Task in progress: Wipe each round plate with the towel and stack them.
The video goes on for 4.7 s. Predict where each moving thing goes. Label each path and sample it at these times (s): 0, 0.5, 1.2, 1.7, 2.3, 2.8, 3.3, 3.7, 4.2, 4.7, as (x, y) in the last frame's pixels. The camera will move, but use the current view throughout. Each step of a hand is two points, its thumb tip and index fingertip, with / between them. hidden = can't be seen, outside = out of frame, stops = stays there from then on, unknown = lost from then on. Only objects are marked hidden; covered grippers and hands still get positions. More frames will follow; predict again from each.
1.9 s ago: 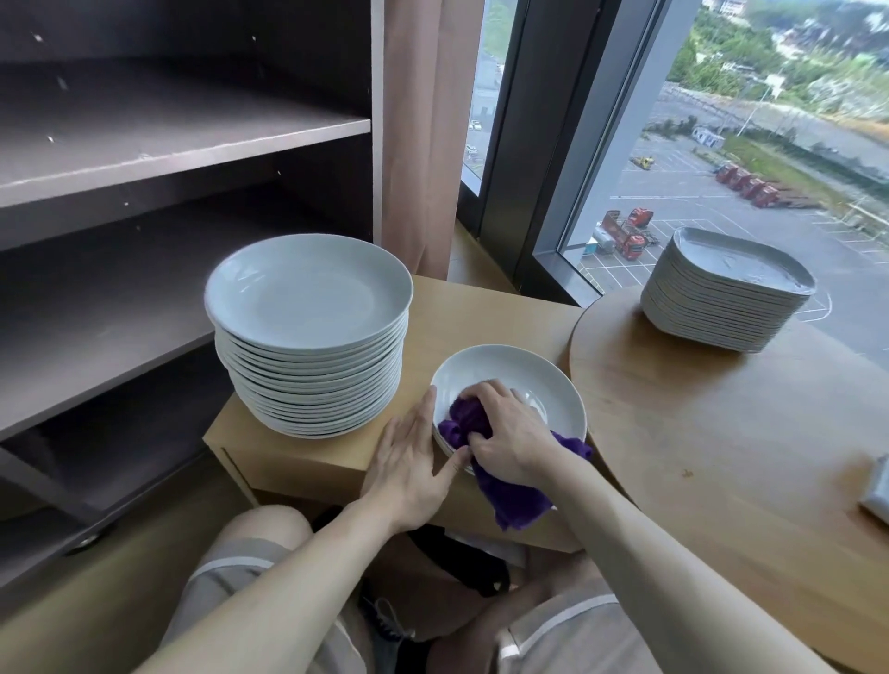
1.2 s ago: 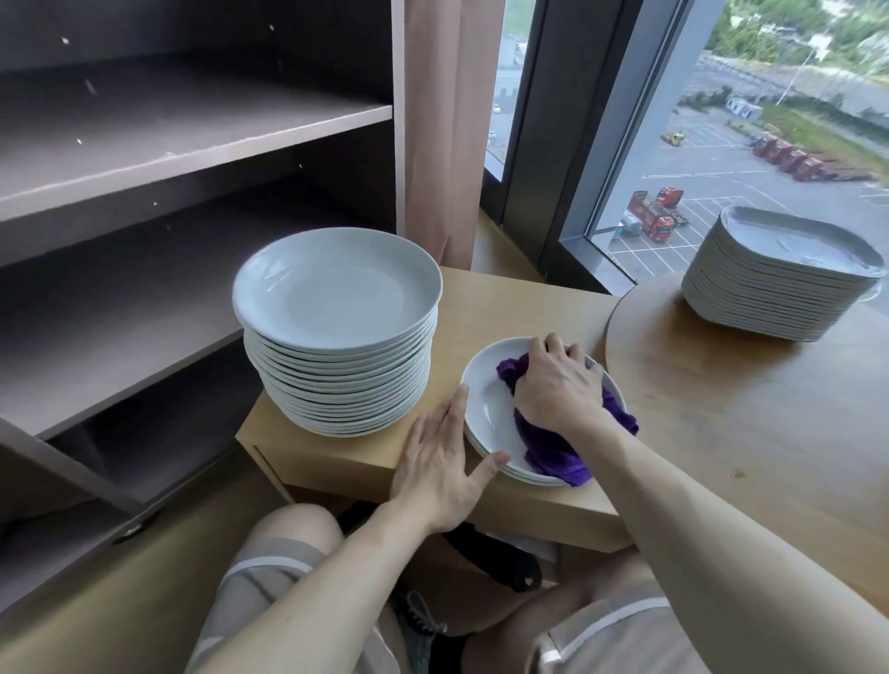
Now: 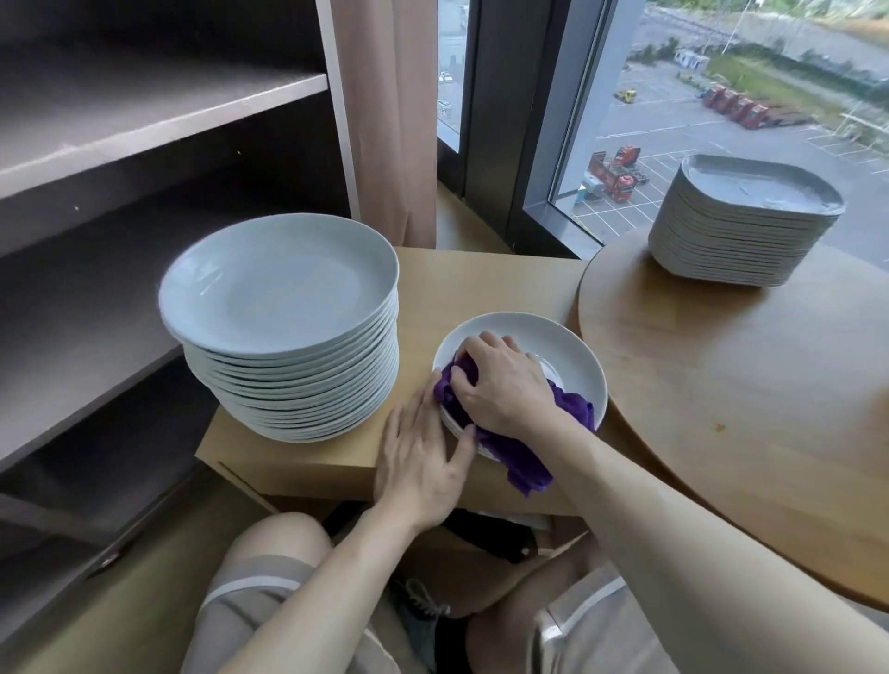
purple towel: (520, 434) (549, 405) (533, 454) (509, 423) (531, 443) (548, 447) (550, 458) (568, 425) (572, 439) (572, 420)
round white plate: (520, 381) (520, 381) (520, 381) (520, 381) (520, 381) (520, 381) (520, 381) (520, 381) (518, 378) (511, 364)
left hand: (470, 423)/(441, 372) (475, 426)/(436, 368) (475, 424)/(435, 364) (474, 425)/(439, 366) (477, 428)/(435, 366) (480, 426)/(435, 363) (484, 426)/(440, 365) (500, 439)/(495, 406) (479, 436)/(481, 433) (451, 403)/(473, 407)
right hand: (456, 363)/(466, 367) (505, 333)/(519, 331) (493, 414)/(503, 388) (457, 377)/(467, 355) (490, 415)/(510, 369) (530, 448)/(544, 373) (538, 457)/(537, 389) (555, 418)/(563, 356) (556, 426)/(564, 365) (558, 409)/(572, 348)

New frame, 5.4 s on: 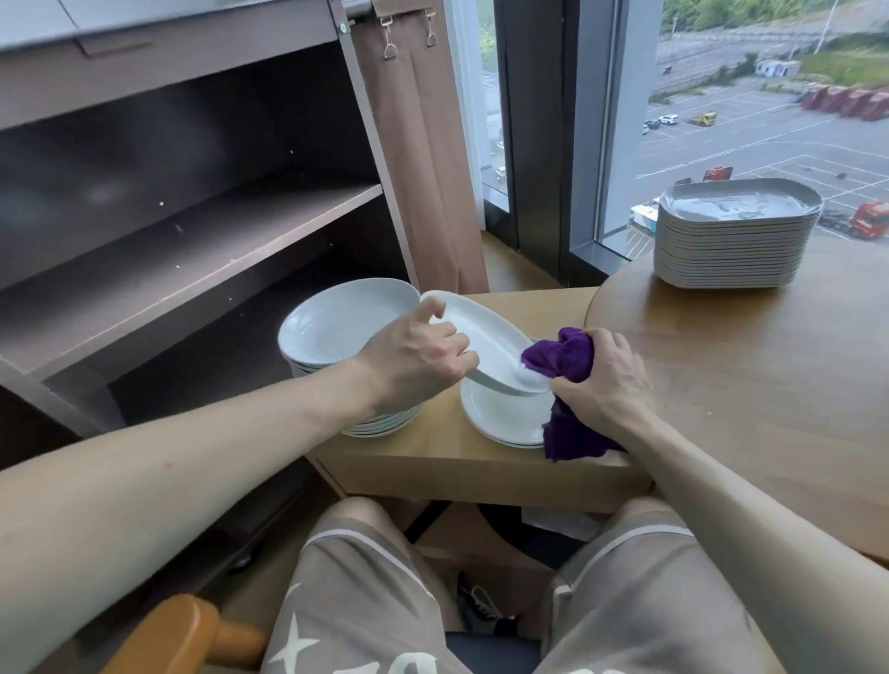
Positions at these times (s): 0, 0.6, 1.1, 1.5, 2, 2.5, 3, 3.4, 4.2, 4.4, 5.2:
purple towel: (569, 393) (563, 394) (544, 407) (531, 423) (538, 418) (567, 413) (556, 437) (535, 431) (579, 419) (572, 445) (521, 408)
round white plate: (485, 342) (397, 305) (359, 313) (356, 312) (350, 317) stops
left hand: (420, 343)/(425, 367) (371, 347)/(372, 355) (371, 346)/(361, 349) (385, 348)/(358, 351) (412, 368)/(399, 328) (504, 431)/(460, 373) (507, 435)/(462, 376) (506, 436)/(464, 376) (506, 435)/(465, 377) (506, 433)/(465, 377) (496, 426)/(460, 379)
right hand: (558, 381)/(581, 339) (549, 387)/(572, 341) (533, 401)/(546, 353) (519, 420)/(525, 373) (528, 415)/(535, 368) (552, 399)/(558, 359) (536, 420)/(527, 398) (504, 412)/(482, 399) (554, 394)/(547, 386) (524, 399)/(540, 407) (482, 377)/(487, 364)

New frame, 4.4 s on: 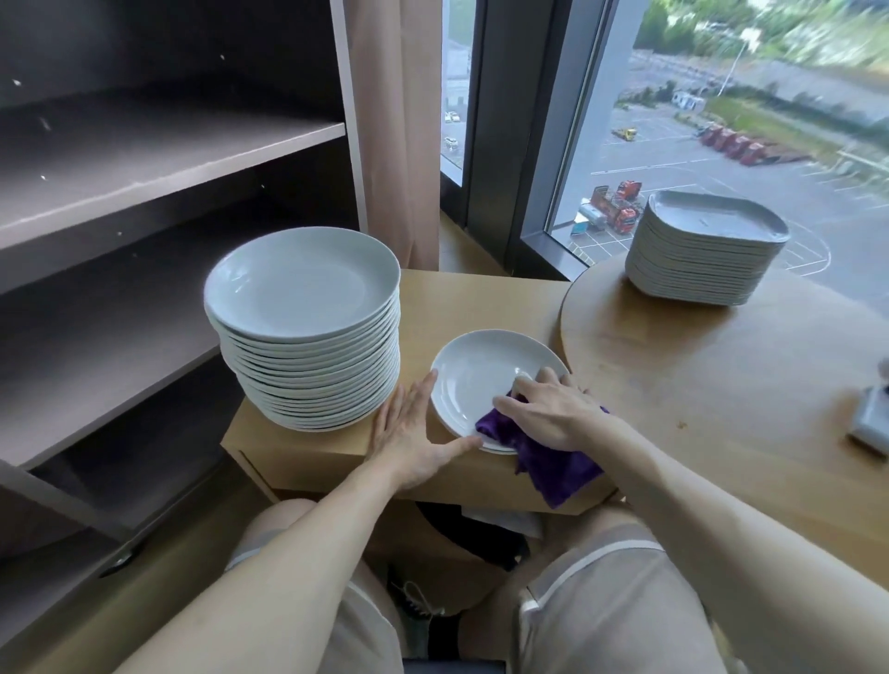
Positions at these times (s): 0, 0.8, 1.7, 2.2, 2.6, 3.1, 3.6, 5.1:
purple towel: (547, 452) (490, 405) (522, 448) (496, 400) (509, 392) (557, 436) (527, 428) (505, 421)
right hand: (502, 399)/(513, 407) (450, 368)/(455, 353) (470, 399)/(478, 412) (440, 369)/(451, 375) (457, 341)/(472, 346) (504, 397)/(518, 394) (458, 392)/(476, 398) (452, 385)/(471, 391)

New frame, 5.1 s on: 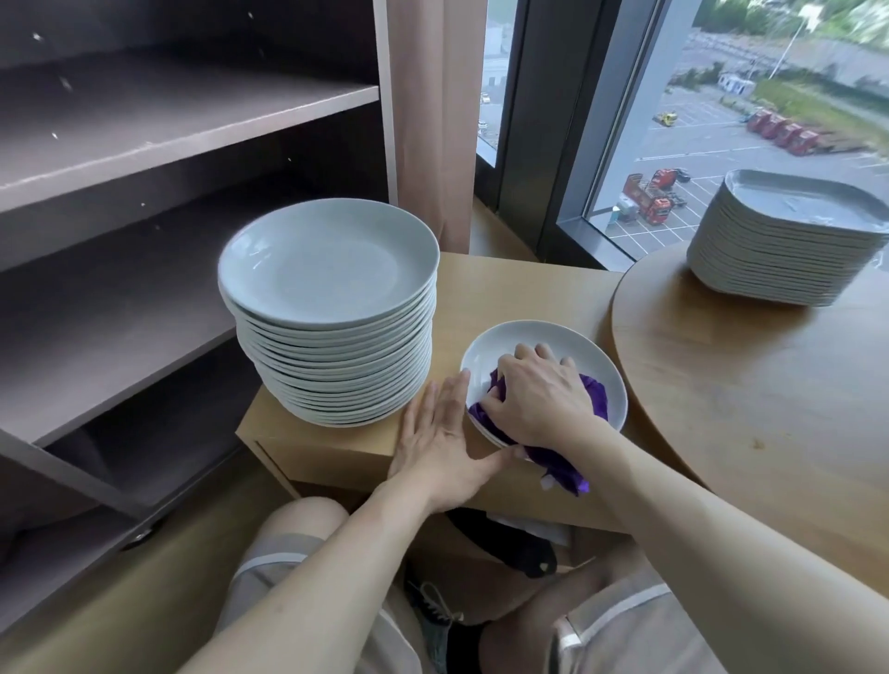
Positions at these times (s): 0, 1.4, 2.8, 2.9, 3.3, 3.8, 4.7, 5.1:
purple towel: (549, 428) (554, 440) (621, 451) (620, 451) (621, 448) (618, 439) (612, 424) (612, 434)
round white plate: (543, 388) (543, 388) (542, 389) (542, 389) (544, 386) (532, 371) (403, 222) (336, 249)
left hand: (524, 445)/(463, 365) (526, 447)/(468, 364) (517, 447)/(519, 444) (511, 442)/(509, 442) (498, 428)/(520, 436) (484, 370)/(487, 384) (361, 291)/(380, 293) (310, 310)/(331, 305)
right hand: (490, 383)/(511, 391) (520, 406)/(543, 384) (587, 403)/(608, 382) (588, 401)/(608, 378) (589, 396)/(610, 370) (589, 390)/(607, 361) (593, 372)/(616, 352) (586, 386)/(606, 366)

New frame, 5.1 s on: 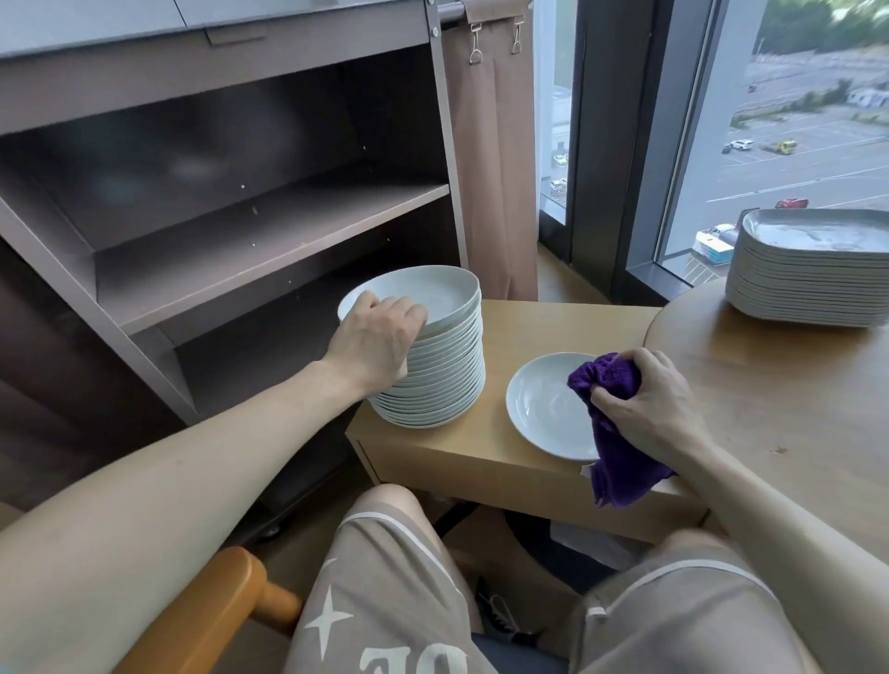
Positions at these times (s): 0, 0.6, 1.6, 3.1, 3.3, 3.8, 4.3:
purple towel: (617, 428) (621, 431) (597, 452) (594, 457) (583, 436) (594, 397) (643, 433)
left hand: (392, 336)/(405, 332) (511, 431)/(525, 398) (562, 451)/(509, 377) stops
right hand: (592, 390)/(610, 375) (598, 396)/(617, 378) (580, 435)/(570, 414) (546, 422)/(552, 429) (523, 410)/(533, 417) (532, 372)/(550, 376) (584, 399)/(601, 410)

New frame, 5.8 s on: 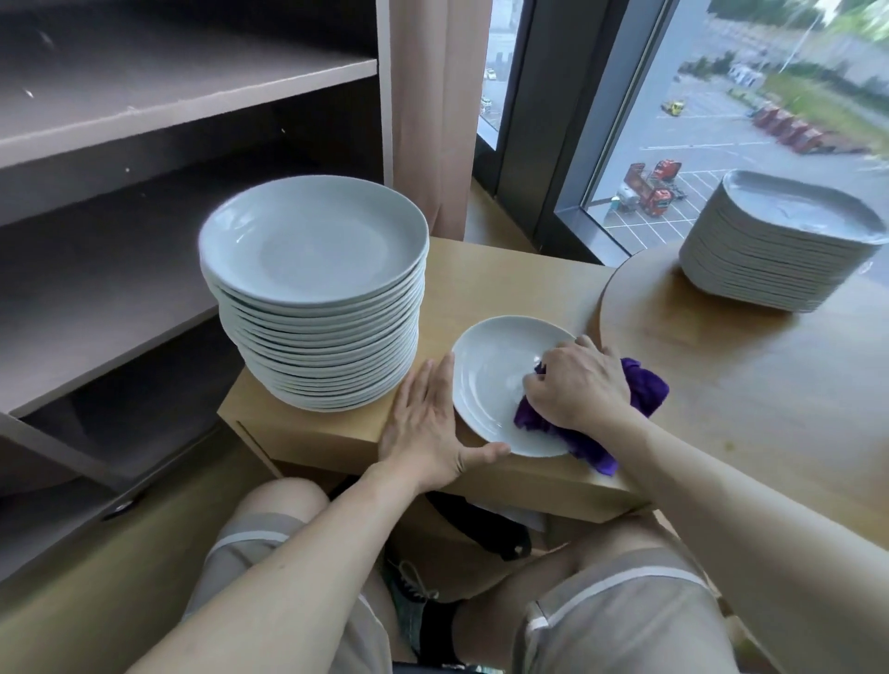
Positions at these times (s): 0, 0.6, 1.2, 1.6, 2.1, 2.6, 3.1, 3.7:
purple towel: (590, 414) (526, 431) (519, 372) (570, 370) (545, 428) (510, 389) (542, 373) (521, 427)
right hand: (539, 370)/(553, 388) (485, 379)/(501, 402) (470, 340)/(481, 351) (521, 341)/(535, 349) (489, 386)/(503, 402) (464, 349)/(472, 361) (503, 337)/(513, 340) (508, 406)/(522, 382)

